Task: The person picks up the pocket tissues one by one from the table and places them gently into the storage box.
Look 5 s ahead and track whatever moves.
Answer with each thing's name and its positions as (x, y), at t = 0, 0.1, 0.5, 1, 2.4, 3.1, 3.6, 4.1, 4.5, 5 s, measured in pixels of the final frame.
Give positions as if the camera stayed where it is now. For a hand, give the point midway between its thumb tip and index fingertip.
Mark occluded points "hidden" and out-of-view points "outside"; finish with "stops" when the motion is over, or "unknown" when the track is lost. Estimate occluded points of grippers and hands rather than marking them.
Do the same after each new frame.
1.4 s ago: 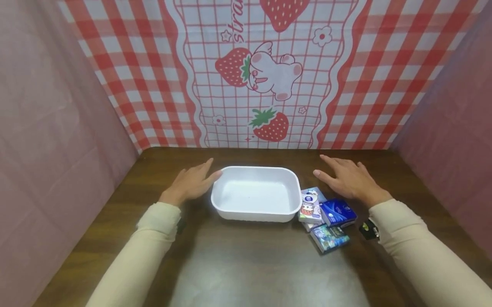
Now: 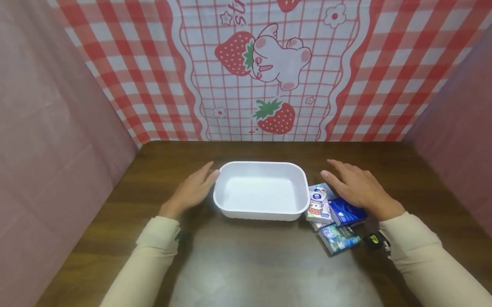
left hand: (221, 167) (221, 166) (220, 166) (219, 167) (230, 179) (230, 188) stops
right hand: (330, 168) (330, 168) (330, 168) (330, 178) (334, 198) (336, 208) (340, 208) (342, 207) stops

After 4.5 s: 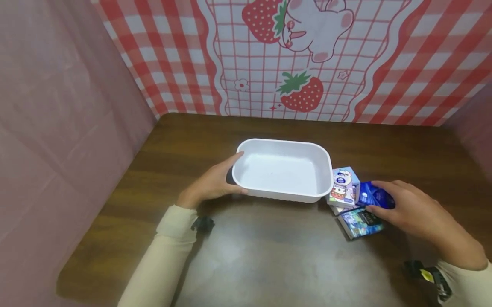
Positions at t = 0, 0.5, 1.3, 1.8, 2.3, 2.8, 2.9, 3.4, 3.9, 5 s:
dark blue pocket tissue pack: (375, 195) (374, 197) (376, 195) (375, 189) (375, 186) (371, 183) (369, 182) (358, 177) (350, 176) (335, 176)
right hand: (372, 196) (373, 198) (373, 194) (374, 187) (376, 181) (369, 175) (367, 174) (356, 173) (349, 173) (335, 175)

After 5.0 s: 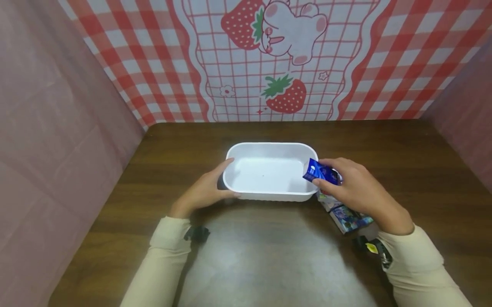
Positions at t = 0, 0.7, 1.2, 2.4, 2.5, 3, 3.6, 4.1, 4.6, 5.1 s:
dark blue pocket tissue pack: (321, 173) (315, 172) (314, 172) (304, 173) (304, 173) (301, 175) (297, 176) (295, 177) (294, 178) (292, 179)
right hand: (320, 172) (314, 172) (312, 172) (302, 172) (301, 173) (300, 175) (295, 176) (294, 178) stops

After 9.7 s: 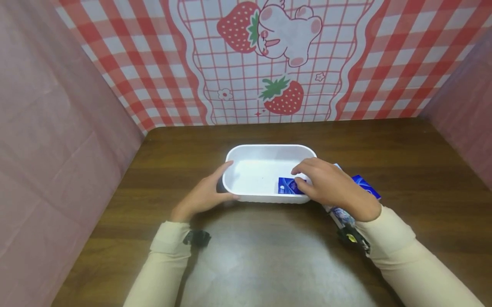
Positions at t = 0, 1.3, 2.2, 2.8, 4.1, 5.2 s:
right hand: (298, 179) (310, 181) (316, 178) (322, 177) (325, 181) (325, 182)

